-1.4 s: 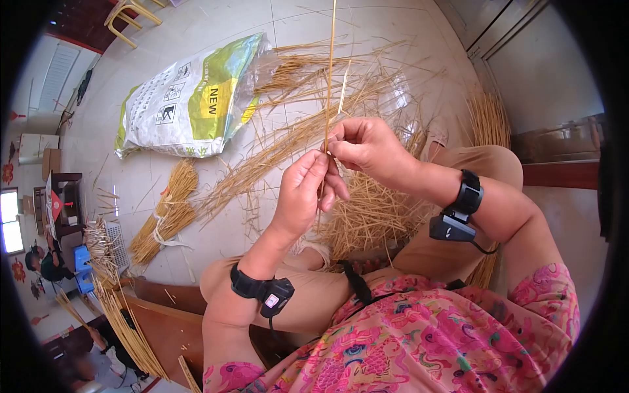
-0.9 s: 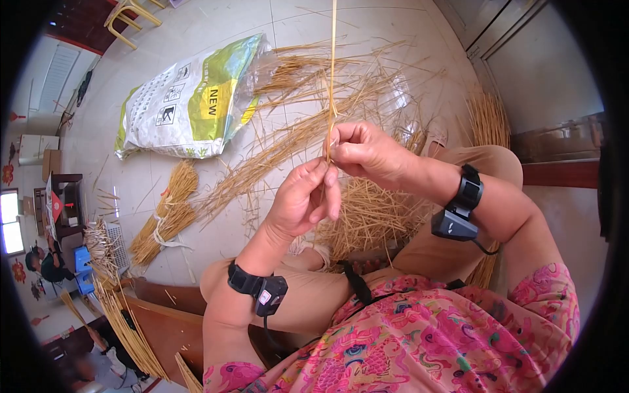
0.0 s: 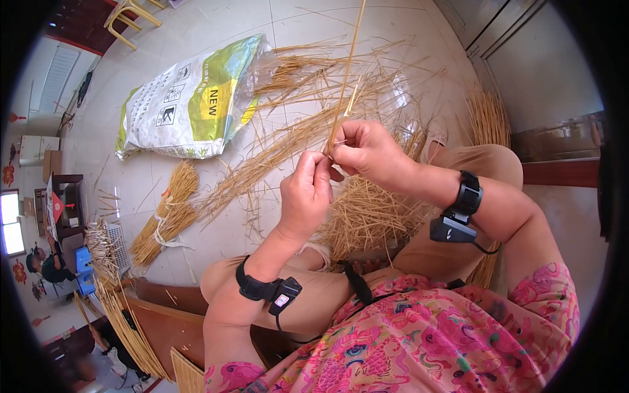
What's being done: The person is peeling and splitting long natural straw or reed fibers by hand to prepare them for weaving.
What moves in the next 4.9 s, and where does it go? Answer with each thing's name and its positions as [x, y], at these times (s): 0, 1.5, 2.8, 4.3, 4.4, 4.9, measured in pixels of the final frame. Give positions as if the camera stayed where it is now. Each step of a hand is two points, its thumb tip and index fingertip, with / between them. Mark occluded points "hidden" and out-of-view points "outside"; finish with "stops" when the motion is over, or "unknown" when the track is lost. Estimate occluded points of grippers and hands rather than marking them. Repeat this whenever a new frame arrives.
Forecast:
long straw stalk: [349, 64] [215, 119] [298, 80] [387, 67] [382, 65] [375, 63]
left hand: [326, 161]/[329, 164] [249, 131]/[252, 128] [319, 156]/[319, 160] [314, 146]/[312, 144] [315, 144]/[312, 144] [315, 141]/[314, 145]
right hand: [334, 156]/[338, 157] [335, 155]/[336, 158] [332, 101]/[326, 90] [324, 138]/[324, 140] stops

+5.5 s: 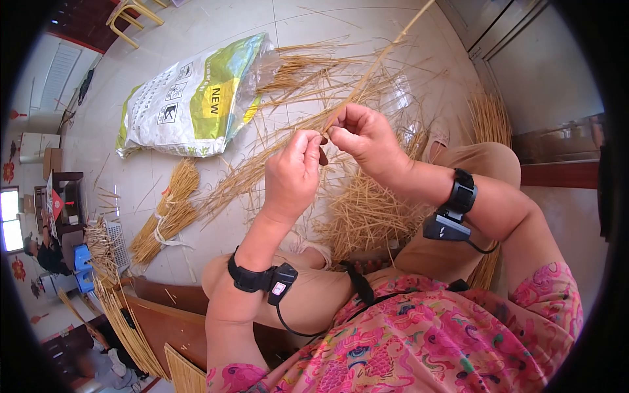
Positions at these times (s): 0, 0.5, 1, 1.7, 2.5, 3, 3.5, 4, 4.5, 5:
left hand: [319, 141]/[319, 143] [320, 142]/[317, 143] [323, 144]/[319, 144] [320, 144]/[318, 144] [321, 142]/[318, 143] [323, 142]/[321, 145] [320, 141]/[321, 143] [322, 143]/[324, 148] [321, 146]/[327, 157] [320, 145]/[327, 158]

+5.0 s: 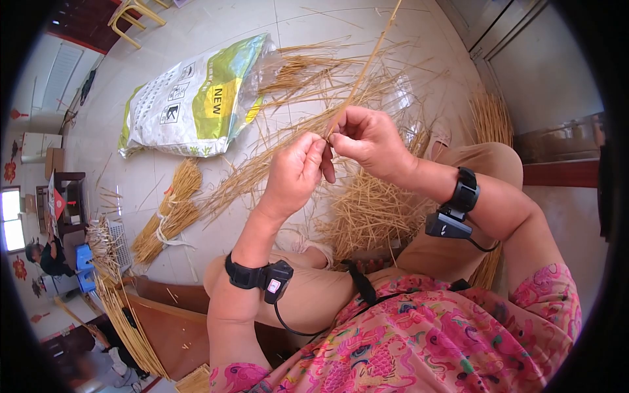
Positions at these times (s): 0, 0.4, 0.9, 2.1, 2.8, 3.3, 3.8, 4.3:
long straw stalk: [369, 63] [376, 62] [347, 62] [374, 58] [294, 59] [374, 62] [309, 58] [367, 62]
left hand: [322, 143]/[329, 156] [318, 141]/[322, 152] [291, 140]/[291, 141] [304, 137]/[308, 148] [267, 124]/[275, 126] [307, 141]/[311, 142] [282, 129]/[291, 131] [314, 142]/[318, 144]
right hand: [332, 139]/[331, 138] [345, 119]/[345, 119] [411, 36]/[409, 37] [333, 112]/[333, 117] [383, 204]/[388, 196] [319, 157]/[326, 144] [374, 188]/[369, 179] [323, 148]/[327, 139]

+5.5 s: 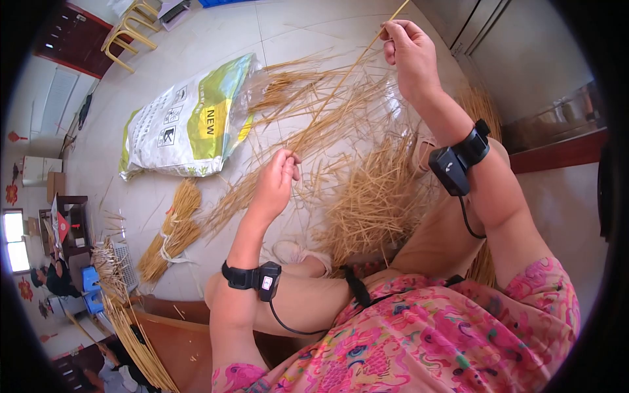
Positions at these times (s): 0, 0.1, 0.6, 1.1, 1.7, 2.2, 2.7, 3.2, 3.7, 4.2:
long straw stalk: [352, 69] [352, 58] [435, 45] [552, 151] [508, 232] hidden hidden hidden hidden hidden
left hand: [293, 159]/[297, 160] [293, 161]/[298, 165] [299, 166]/[299, 161] [301, 177]/[301, 166] [292, 193]/[290, 187] [288, 199]/[285, 198] [269, 187]/[265, 181] [271, 172]/[268, 164] [284, 193]/[280, 189] [290, 157]/[288, 143]
right hand: [386, 22]/[380, 26] [373, 32]/[368, 37] [480, 16]/[465, 25] [545, 211]/[544, 212] [502, 298]/[502, 299] [509, 182]/[499, 170] [341, 151]/[339, 140] [338, 167]/[341, 155] [331, 179]/[331, 164] [336, 178]/[337, 167]

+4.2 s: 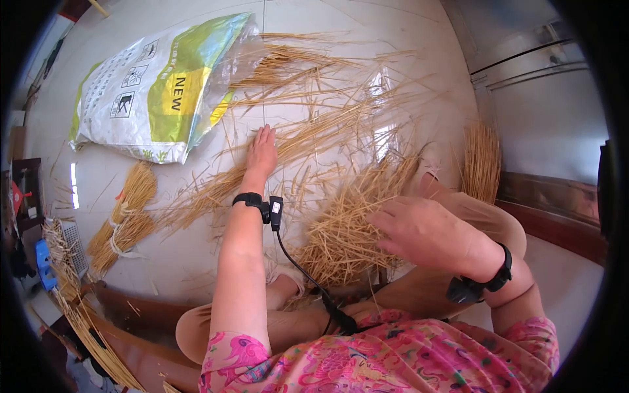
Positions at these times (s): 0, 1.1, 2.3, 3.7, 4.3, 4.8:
long straw stalk: hidden hidden [409, 69] [397, 131] [396, 135] [401, 151]
left hand: [272, 147]/[272, 130] [276, 156]/[277, 154] [274, 156]/[274, 147] [357, 258]/[362, 257] [357, 262]/[363, 257] [365, 269]/[373, 269]
right hand: [388, 241]/[391, 230] [387, 248]/[392, 235] [407, 228]/[409, 210] [368, 248]/[366, 250] [397, 208]/[386, 209] [396, 203]/[391, 222]

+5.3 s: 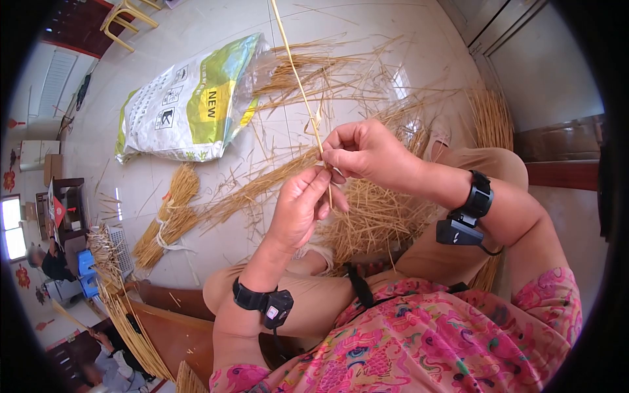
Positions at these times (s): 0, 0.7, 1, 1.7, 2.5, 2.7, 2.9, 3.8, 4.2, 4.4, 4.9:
long straw stalk: [301, 88] [312, 86] [312, 83] [309, 85] [314, 85] [310, 85] [322, 84] [297, 86] [303, 86] [307, 86] [328, 84]
left hand: [325, 172]/[340, 182] [330, 174]/[344, 183] [333, 176]/[346, 187] [323, 173]/[340, 178] [330, 172]/[342, 180] [329, 172]/[340, 180] [331, 174]/[342, 180] [331, 178]/[339, 191] [332, 180]/[340, 193] [333, 182]/[341, 193] [325, 177]/[337, 188]
right hand: [326, 155]/[330, 163] [330, 150]/[331, 154] [331, 152]/[333, 159] [331, 168]/[329, 169] [331, 154]/[333, 159] [330, 160]/[332, 162] [333, 165]/[335, 167] [330, 163]/[334, 166] [337, 166]/[338, 171] [334, 166]/[338, 173] [330, 163]/[343, 168]

